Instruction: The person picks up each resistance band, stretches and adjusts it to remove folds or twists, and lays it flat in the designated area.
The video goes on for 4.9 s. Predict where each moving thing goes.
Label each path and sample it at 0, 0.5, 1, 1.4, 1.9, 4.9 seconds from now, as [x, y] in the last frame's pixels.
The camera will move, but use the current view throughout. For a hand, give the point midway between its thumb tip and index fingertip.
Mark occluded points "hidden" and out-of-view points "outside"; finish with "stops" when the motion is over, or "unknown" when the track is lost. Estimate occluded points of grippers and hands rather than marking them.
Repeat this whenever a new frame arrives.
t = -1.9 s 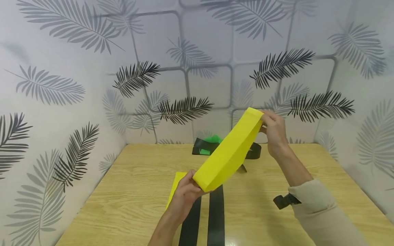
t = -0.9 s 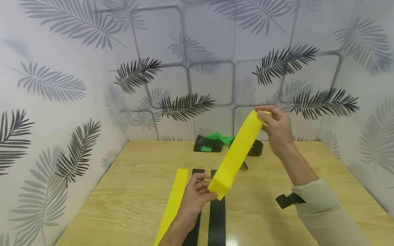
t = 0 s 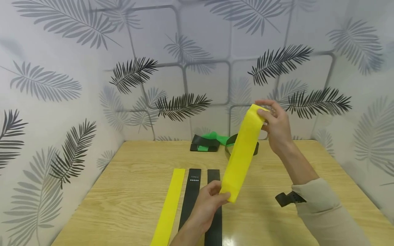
yellow resistance band: [242, 153] [244, 154] [245, 155] [242, 156] [243, 155] [242, 208]
right hand: [252, 107] [250, 109] [253, 108] [249, 114] [256, 111] [238, 166]

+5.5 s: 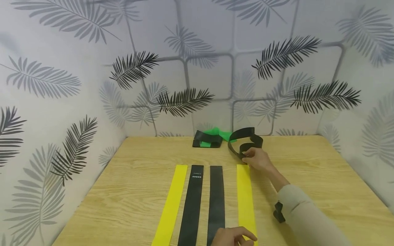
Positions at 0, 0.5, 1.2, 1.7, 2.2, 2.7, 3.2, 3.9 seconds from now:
black resistance band: [245, 142] [247, 143] [252, 138] [265, 135] [278, 144] [272, 148] [255, 150] [270, 170]
left hand: [252, 232] [258, 230] [243, 157] [253, 144] [254, 137] [249, 130] [241, 125] [252, 129]
right hand: [241, 155] [245, 148] [251, 138] [259, 128] [272, 139] [274, 151] [265, 169] [279, 199]

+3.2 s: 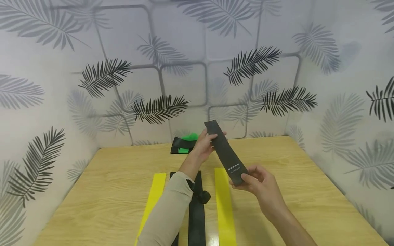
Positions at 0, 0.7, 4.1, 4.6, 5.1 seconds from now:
black resistance band: [226, 153] [242, 171] [252, 199] stops
left hand: [216, 130] [227, 133] [217, 166] [213, 159] [199, 145]
right hand: [239, 171] [253, 198] [228, 245] unknown

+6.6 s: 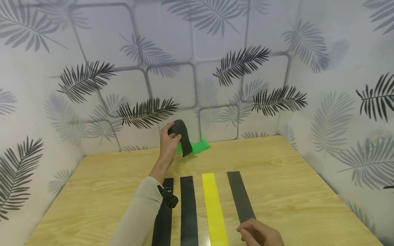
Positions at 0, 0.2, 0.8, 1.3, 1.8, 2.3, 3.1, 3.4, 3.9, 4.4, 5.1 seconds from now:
black resistance band: [183, 135] [182, 134] [185, 138] [185, 137] [180, 131] [184, 131] [179, 145] [176, 150] [176, 144] [179, 143] [187, 136]
green resistance band: [198, 147] [196, 147] [199, 153] [196, 152] [195, 150] [200, 146] [209, 144] [227, 149] [224, 149] [221, 156] [219, 157]
left hand: [180, 127] [180, 126] [182, 124] [181, 124] [178, 126] [173, 127] [172, 132] [170, 130] [173, 124] [177, 120] [179, 119]
right hand: [236, 220] [234, 217] [211, 162] [198, 152] [208, 137] [214, 133] [228, 128] [230, 128] [221, 130] [208, 139] [201, 137]

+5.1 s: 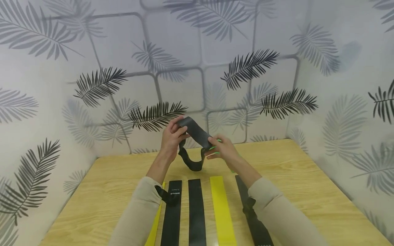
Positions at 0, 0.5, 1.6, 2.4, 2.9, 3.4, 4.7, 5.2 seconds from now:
black resistance band: [196, 139] [199, 155] [210, 139] [218, 161] [230, 165] [246, 177] [284, 213] [284, 214]
left hand: [187, 122] [194, 140] [201, 142] [196, 146] [206, 140] [227, 140] [267, 165] [265, 172]
right hand: [209, 140] [214, 130] [220, 128] [242, 155] [256, 172] [273, 192] [301, 241] unknown

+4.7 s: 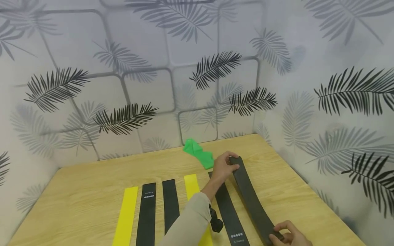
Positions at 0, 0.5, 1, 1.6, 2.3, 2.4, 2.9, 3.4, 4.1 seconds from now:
black resistance band: [251, 202] [253, 203] [251, 204] [242, 193] stops
green resistance band: [198, 153] [198, 153] [198, 153] [198, 153] [198, 153] [198, 153] [194, 154] [193, 153] [189, 144]
left hand: [236, 159] [236, 166] [232, 165] [212, 157] [193, 157] [193, 157] [192, 159] [192, 159] [191, 155]

